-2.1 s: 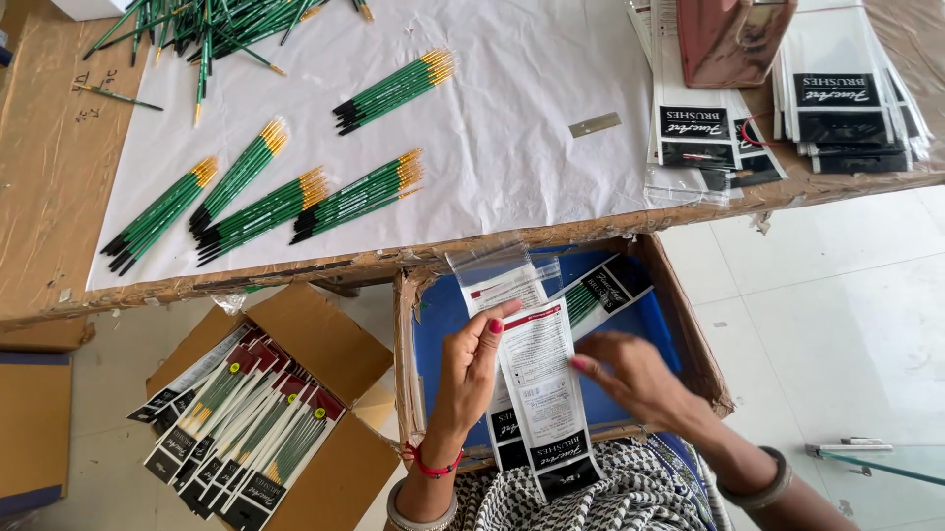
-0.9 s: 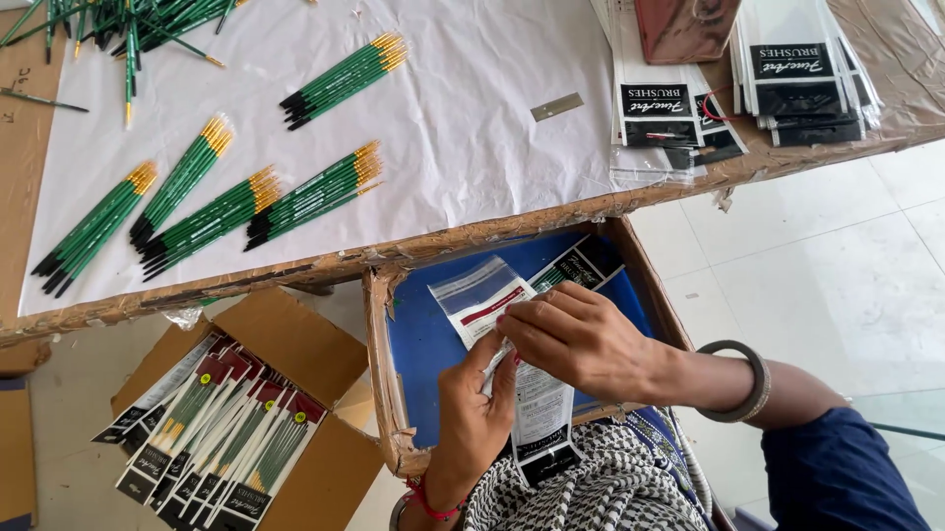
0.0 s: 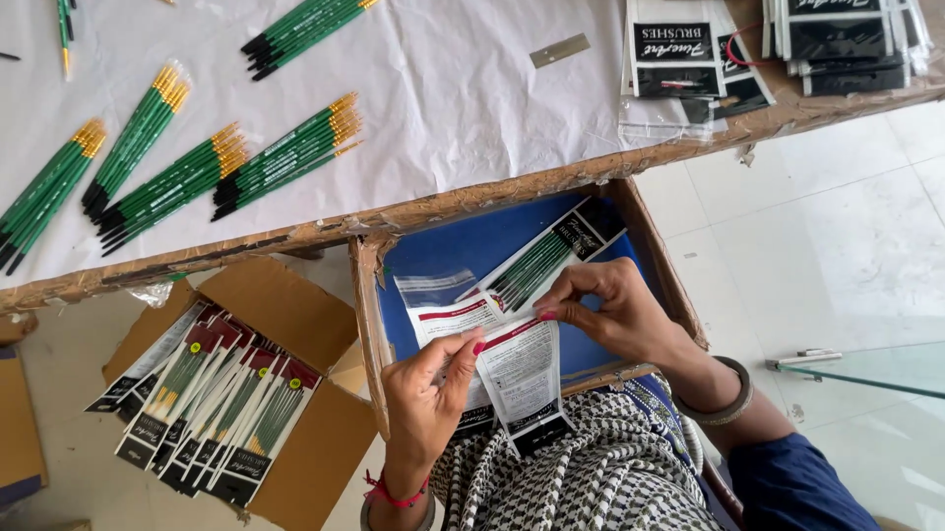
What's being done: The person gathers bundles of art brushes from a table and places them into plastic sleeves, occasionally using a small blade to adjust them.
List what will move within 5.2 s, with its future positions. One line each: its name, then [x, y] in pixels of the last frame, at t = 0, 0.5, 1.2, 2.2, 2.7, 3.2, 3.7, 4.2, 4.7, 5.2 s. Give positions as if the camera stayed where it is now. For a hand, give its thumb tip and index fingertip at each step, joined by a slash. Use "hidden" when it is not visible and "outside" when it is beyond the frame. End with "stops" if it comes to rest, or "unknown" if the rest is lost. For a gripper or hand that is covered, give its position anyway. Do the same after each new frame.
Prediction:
bundle of green brushes: [288, 156] [288, 156] [288, 156] [280, 153] [309, 170] [611, 36] [475, 272] hidden hidden hidden
printed plastic brush sleeve: [524, 383] [529, 382] [538, 287] stops
printed plastic brush sleeve: [452, 336] [465, 319] [378, 318] [435, 347] [421, 343] [429, 294] [434, 289] [510, 310] [523, 301] [529, 372]
printed plastic brush sleeve: hidden hidden hidden hidden hidden hidden hidden [472, 271] [460, 290] [480, 279]
left hand: [476, 346]/[476, 328] [473, 361]/[477, 350] [427, 330]/[397, 298] [460, 364]/[452, 359] [447, 355]/[445, 344] [475, 313]/[452, 283] [472, 304]/[464, 288] [497, 345]/[481, 336] [472, 293]/[472, 264] [499, 300]/[511, 275]
right hand: [544, 314]/[546, 310] [558, 336]/[551, 334] [484, 349]/[468, 269] [288, 181]/[262, 129] [310, 182]/[302, 155] [559, 63]/[552, 131] [437, 245]/[416, 230] [532, 336]/[525, 299] [581, 313]/[571, 322] [553, 296]/[543, 281]

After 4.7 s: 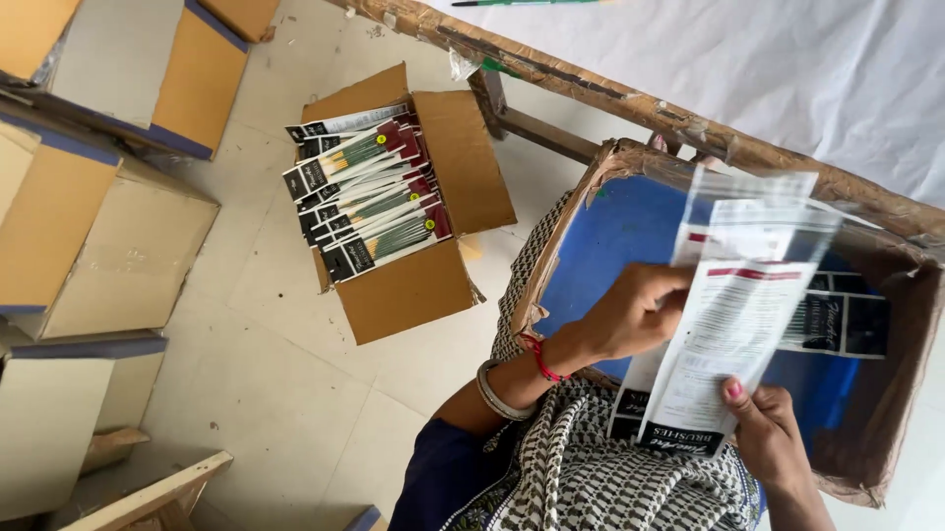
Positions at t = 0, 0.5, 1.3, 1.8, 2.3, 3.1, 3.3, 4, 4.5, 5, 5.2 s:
bundle of green brushes: outside outside outside outside outside outside outside outside outside [849, 186] [893, 245]
printed plastic brush sleeve: [731, 336] [756, 397] [738, 412] [743, 399] [740, 397] [797, 363] stops
printed plastic brush sleeve: [691, 280] [737, 288] [739, 296] [703, 285] [721, 285] [709, 289] [668, 302] [646, 266] [666, 278] [699, 230] [733, 232]
left hand: [700, 291]/[727, 268] [741, 319]/[765, 308] [728, 335]/[762, 309] [698, 328]/[717, 315] [691, 343]/[703, 331] [679, 294]/[698, 269] [681, 332]/[690, 285] [633, 335]/[626, 320] [666, 331]/[662, 319] [721, 278]/[736, 257] [739, 281]/[733, 262]
right hand: [732, 387]/[710, 385] [840, 363]/[861, 345] outside [808, 355]/[811, 354] [761, 385]/[772, 372] [736, 275]/[721, 276] [704, 279]/[704, 298] [569, 12]/outside outside [792, 199]/[786, 231] [898, 188]/[830, 196]

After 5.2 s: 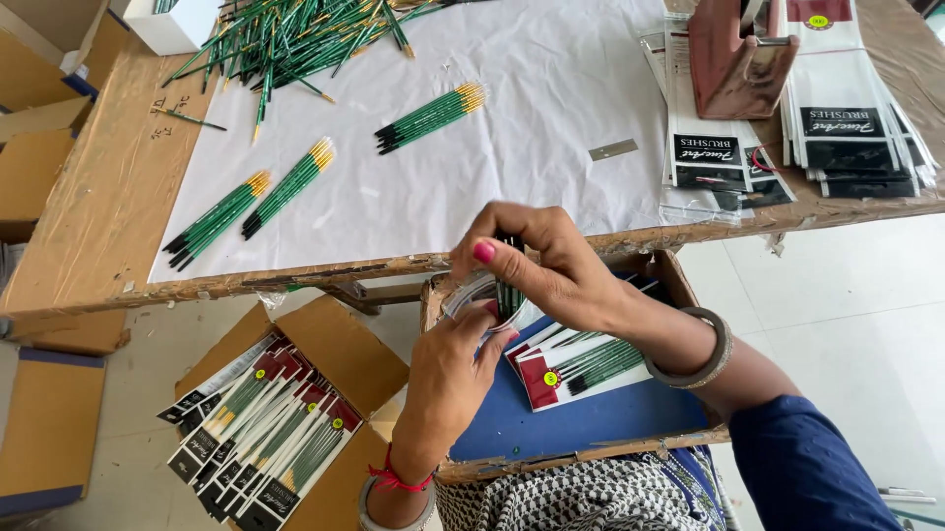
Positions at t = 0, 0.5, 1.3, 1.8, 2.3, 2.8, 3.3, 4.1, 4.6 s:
printed plastic brush sleeve: [484, 302] [513, 334] [590, 402] [591, 410] [591, 404] [581, 413] [582, 414] [623, 378] [623, 378]
left hand: [510, 329]/[499, 320] [520, 359]/[496, 355] [563, 333]/[572, 324] [573, 349]/[582, 339] [572, 366]/[576, 330] [548, 364]/[548, 355] [547, 375]/[553, 365] [642, 275]/[666, 255] [817, 173]/[821, 149]
right hand: [476, 258]/[475, 269] [538, 386]/[516, 330] [616, 405]/[610, 399] [580, 341]/[562, 310] [761, 296]/[747, 277] [618, 348]/[616, 349] [620, 357]/[619, 356] [718, 297]/[732, 260] [763, 257]/[814, 203]

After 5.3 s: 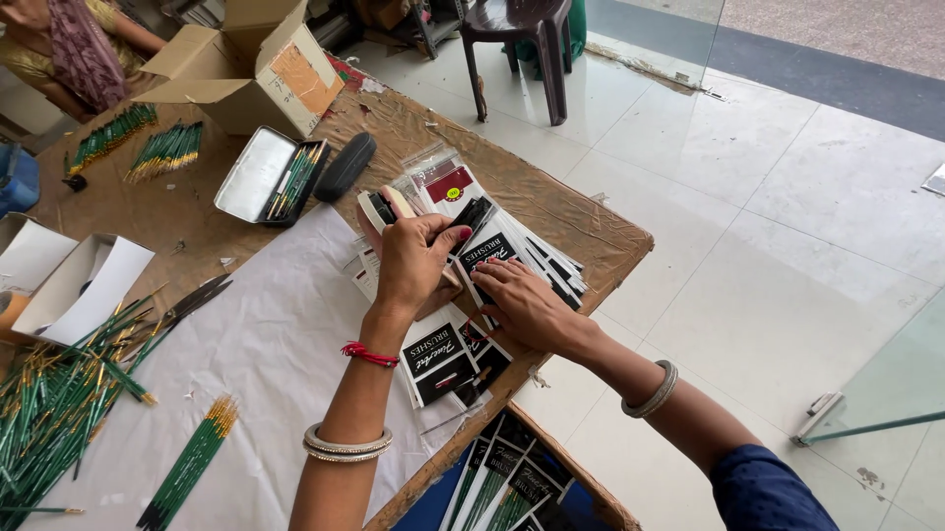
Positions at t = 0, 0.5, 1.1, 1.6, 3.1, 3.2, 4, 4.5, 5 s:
bundle of green brushes: [189, 462] [189, 462] [189, 462] [189, 462] [189, 462] [189, 462] [251, 415] [352, 458] outside
printed plastic brush sleeve: [464, 214] [452, 215] [465, 216] [470, 228] outside outside outside outside outside
left hand: [463, 228]/[461, 225] [440, 211]/[442, 242] [462, 221]/[464, 228] [508, 276]/[502, 269] outside outside outside outside outside
right hand: [481, 309]/[472, 273] [492, 286]/[499, 256] [521, 251]/[529, 229] [491, 311]/[510, 309] outside outside [250, 420]/[245, 406] [343, 452]/[391, 469] outside

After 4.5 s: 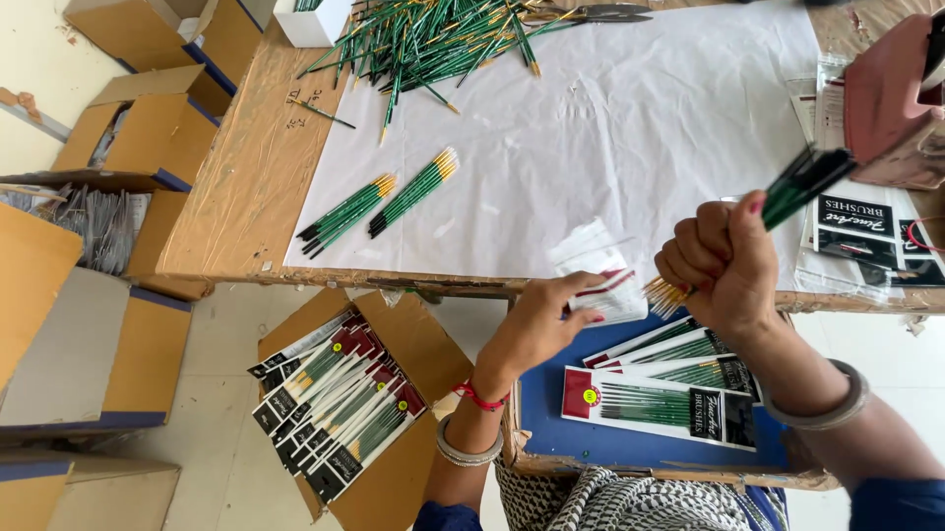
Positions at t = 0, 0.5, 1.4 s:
bundle of green brushes: [753, 224] [628, 300] hidden
printed plastic brush sleeve: [602, 280] [592, 300] [607, 337]
left hand: [603, 316]/[605, 283] [609, 331]/[595, 318] [546, 308]/[530, 259]
right hand: [732, 214]/[714, 264] [618, 233]/[612, 235] [620, 374]/[608, 376]

